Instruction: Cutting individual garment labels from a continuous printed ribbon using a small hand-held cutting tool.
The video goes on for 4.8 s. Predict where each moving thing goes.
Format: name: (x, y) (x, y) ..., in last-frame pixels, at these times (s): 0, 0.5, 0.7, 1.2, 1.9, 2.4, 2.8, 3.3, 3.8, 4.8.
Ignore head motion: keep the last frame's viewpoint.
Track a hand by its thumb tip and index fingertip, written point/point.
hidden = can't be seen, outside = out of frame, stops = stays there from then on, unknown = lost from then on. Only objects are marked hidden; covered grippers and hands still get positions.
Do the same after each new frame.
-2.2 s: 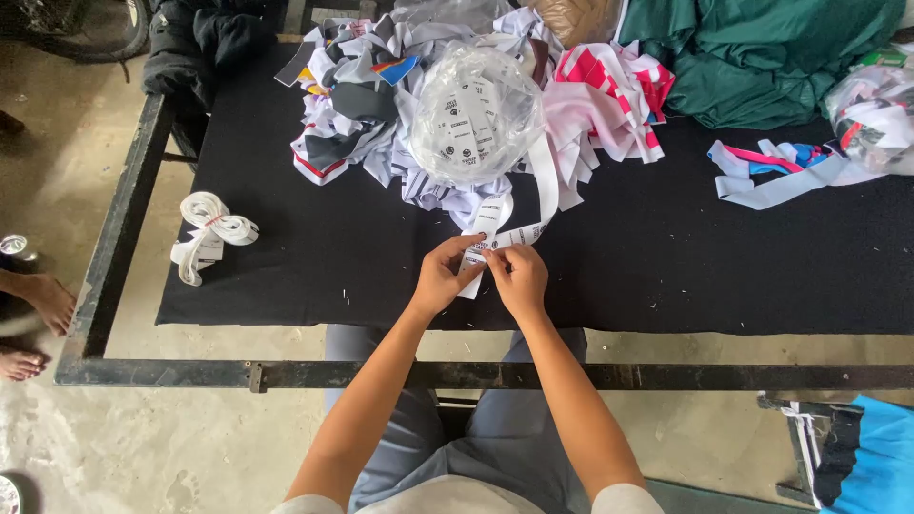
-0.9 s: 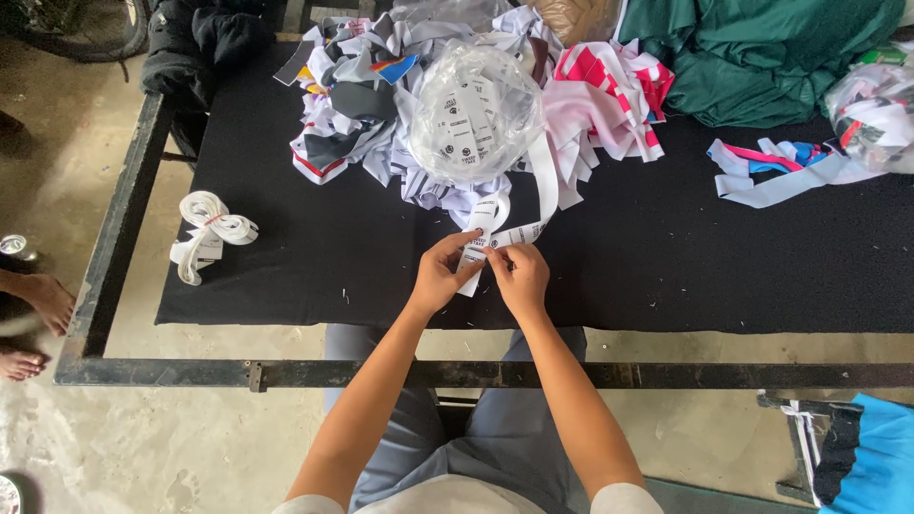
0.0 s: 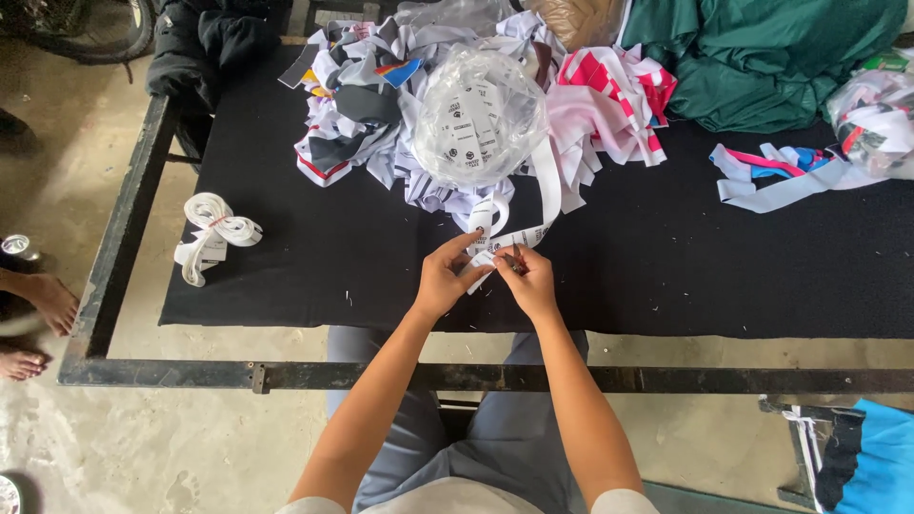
white printed label ribbon: (511, 240) (503, 244) (504, 243) (500, 243) (494, 245) (500, 240) (495, 237) (492, 240) (495, 244) (487, 241)
small thread snips: (514, 263) (547, 184) (527, 112) (479, 101) (513, 164) (507, 267) (512, 262) (586, 255) (494, 274) (474, 291)
single white garment label: hidden (501, 193) (494, 125) (472, 139) stops
left hand: (489, 270)/(478, 233) (472, 257)/(461, 229) (472, 260)/(464, 232) (474, 260)/(468, 234) (469, 252)/(468, 234) (463, 243)/(464, 242) (475, 250)/(470, 270) (350, 237)/(387, 255) (469, 242)/(463, 229) (477, 252)/(479, 254)
right hand: (494, 261)/(495, 256) (531, 177)/(533, 181) (515, 112)/(519, 122) (487, 107)/(490, 114) (502, 160)/(505, 144) (495, 254)/(490, 230) (498, 253)/(486, 231) (569, 244)/(574, 218) (483, 265)/(476, 251) (471, 285)/(461, 282)

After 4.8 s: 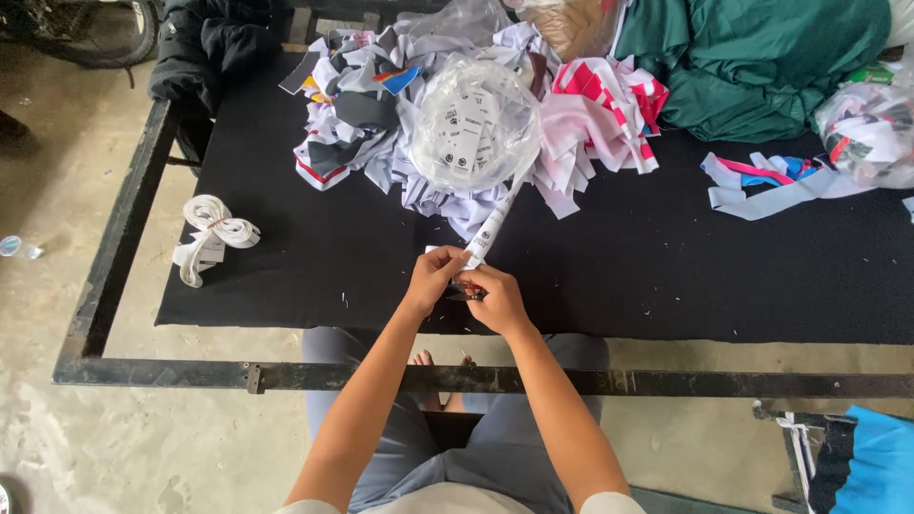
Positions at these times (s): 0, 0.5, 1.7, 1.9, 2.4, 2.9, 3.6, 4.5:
white printed label ribbon: (481, 243) (463, 242) (490, 253) (499, 254) (494, 250) (477, 248) (489, 249) (483, 236)
small thread snips: (468, 291) (480, 279) (505, 271) (522, 269) (517, 269) (488, 271) (499, 266) (507, 261)
left hand: (472, 253)/(473, 255) (455, 242)/(459, 249) (480, 262)/(475, 267) (476, 266)/(473, 275) (474, 269)/(472, 270) (461, 253)/(463, 255) (469, 257)/(470, 261) (467, 259)/(469, 253)
right hand: (465, 286)/(456, 282) (471, 270)/(461, 244) (496, 257)/(503, 229) (516, 252)/(528, 227) (504, 253)/(526, 225) (477, 264)/(485, 236) (495, 259)/(491, 258) (499, 254)/(505, 235)

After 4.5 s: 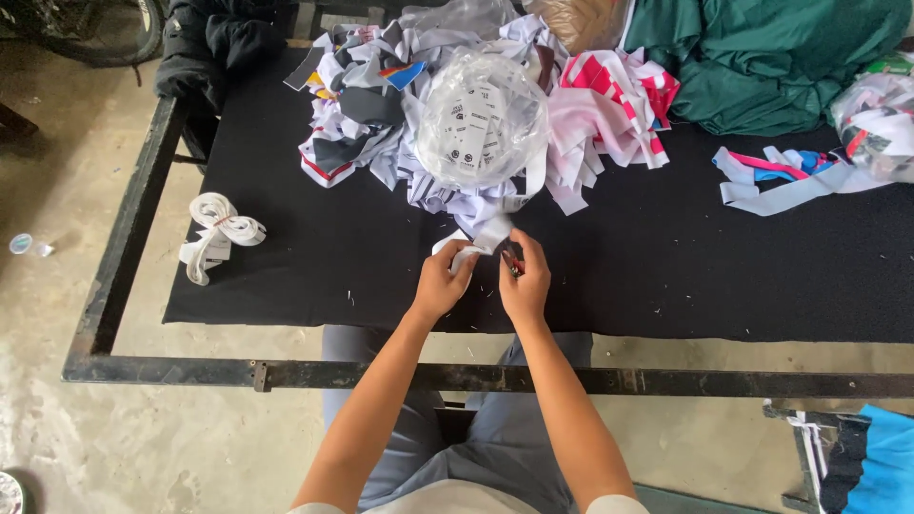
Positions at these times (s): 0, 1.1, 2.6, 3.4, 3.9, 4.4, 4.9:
white printed label ribbon: (488, 234) (471, 242) (472, 237) (510, 248) (518, 237) (531, 236) (487, 232)
small thread snips: (513, 260) (493, 273) (488, 280) (565, 257) (601, 267) (603, 270) (486, 281)
left hand: (472, 258)/(474, 252) (470, 247)/(471, 237) (469, 260)/(460, 226) (473, 267)/(465, 231) (419, 240)/(413, 221) (384, 233)/(374, 220) (474, 256)/(460, 217)
right hand: (505, 253)/(511, 234) (484, 263)/(479, 233) (474, 269)/(463, 240) (547, 245)/(562, 220) (593, 247)/(611, 228) (594, 251)/(628, 233) (476, 270)/(475, 238)

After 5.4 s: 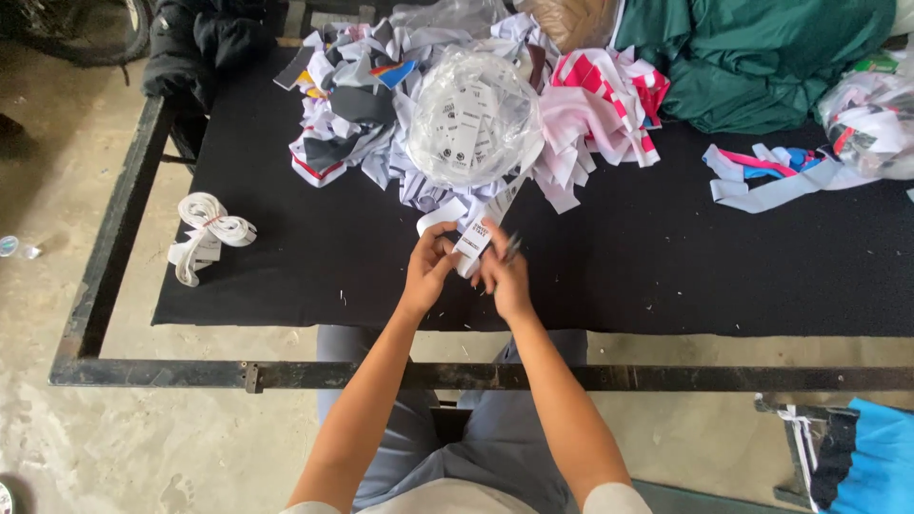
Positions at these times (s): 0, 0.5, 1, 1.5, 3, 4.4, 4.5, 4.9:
white printed label ribbon: (476, 236) (496, 215) (495, 223) (496, 251) (521, 230) stops
small thread snips: (507, 253) (577, 191) (511, 274) (538, 264) (462, 272) (584, 262) (564, 265) (486, 278)
left hand: (459, 256)/(455, 226) (458, 260)/(462, 239) (460, 249)/(457, 225) (465, 258)/(470, 248) (447, 236)/(442, 228) (359, 222)/(357, 219) (384, 222)/(378, 215) (461, 262)/(461, 236)
right hand: (490, 250)/(488, 220) (598, 153)/(592, 118) (491, 267)/(475, 246) (525, 252)/(512, 221) (463, 275)/(447, 240) (572, 245)/(588, 231) (538, 243)/(548, 229) (470, 279)/(469, 245)

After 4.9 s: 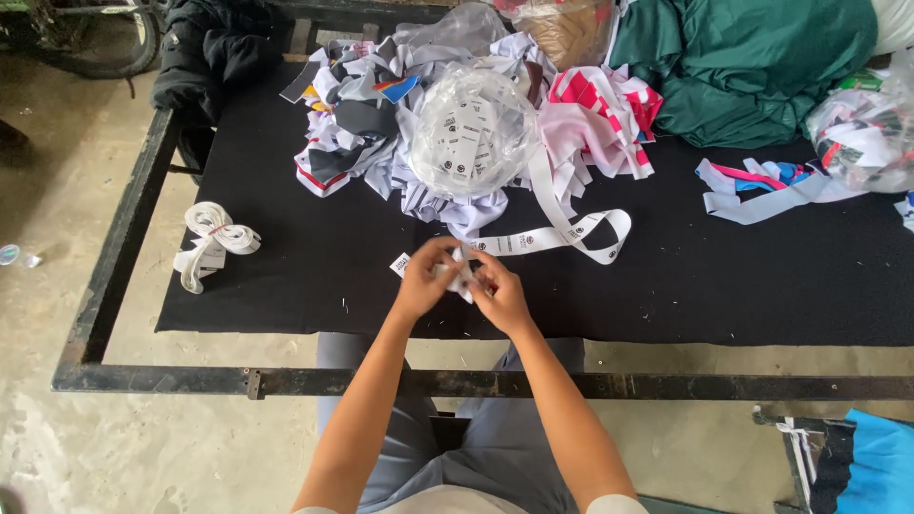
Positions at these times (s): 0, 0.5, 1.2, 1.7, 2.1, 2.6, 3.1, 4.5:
white printed label ribbon: (514, 243) (509, 245) (511, 246) (511, 263) (531, 267) (517, 241) (499, 254) (513, 270)
small thread snips: (484, 284) (510, 266) (505, 268) (541, 266) (612, 272) (498, 279) (497, 280) (473, 285)
left hand: (460, 268)/(460, 243) (452, 260)/(452, 267) (458, 256)/(467, 236) (360, 239)/(389, 218) (369, 234)/(391, 216) (473, 271)/(485, 270) (406, 238)/(438, 223) (425, 252)/(448, 219)
right hand: (469, 285)/(468, 253) (493, 260)/(492, 253) (487, 266)/(484, 258) (524, 255)/(525, 250) (600, 261)/(598, 259) (481, 272)/(487, 245) (472, 274)/(476, 269) (468, 275)/(469, 239)

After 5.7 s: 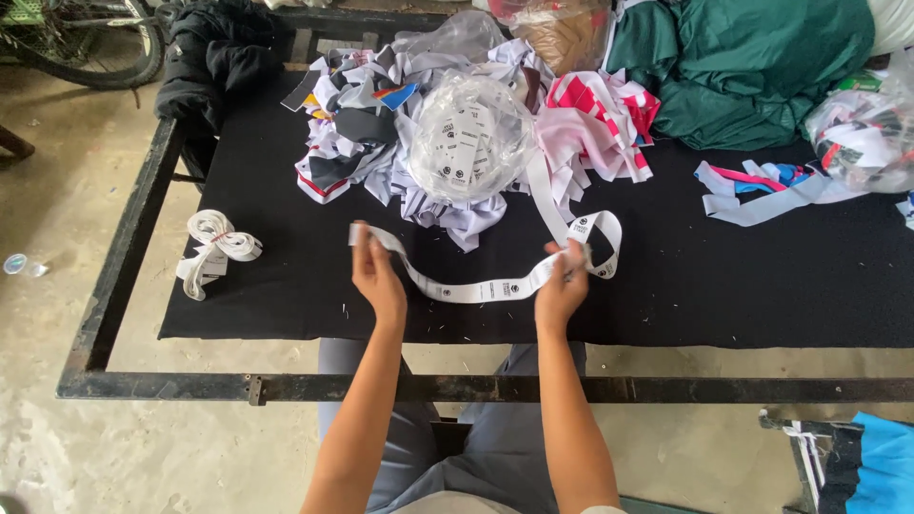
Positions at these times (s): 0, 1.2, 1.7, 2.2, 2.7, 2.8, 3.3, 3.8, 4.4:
white printed label ribbon: (514, 288) (512, 265) (500, 268) (507, 263) (500, 261) (501, 260) (496, 264) (494, 253) (498, 260)
small thread snips: (567, 273) (487, 287) (523, 276) (528, 272) (461, 302) (461, 300) (472, 290) (509, 281) (521, 279)
left hand: (374, 244)/(358, 225) (472, 276)/(466, 248) (417, 246)/(406, 236) (437, 255)/(426, 238) (440, 258)/(429, 239) (440, 257)/(429, 239) (448, 259)/(439, 242) (463, 272)/(458, 248) (482, 295)/(482, 266)
right hand: (560, 257)/(567, 240) (459, 302)/(462, 275) (497, 266)/(509, 253) (529, 256)/(531, 239) (456, 295)/(444, 264) (454, 292)/(442, 260) (467, 282)/(461, 251) (507, 264)/(506, 235) (520, 257)/(510, 238)

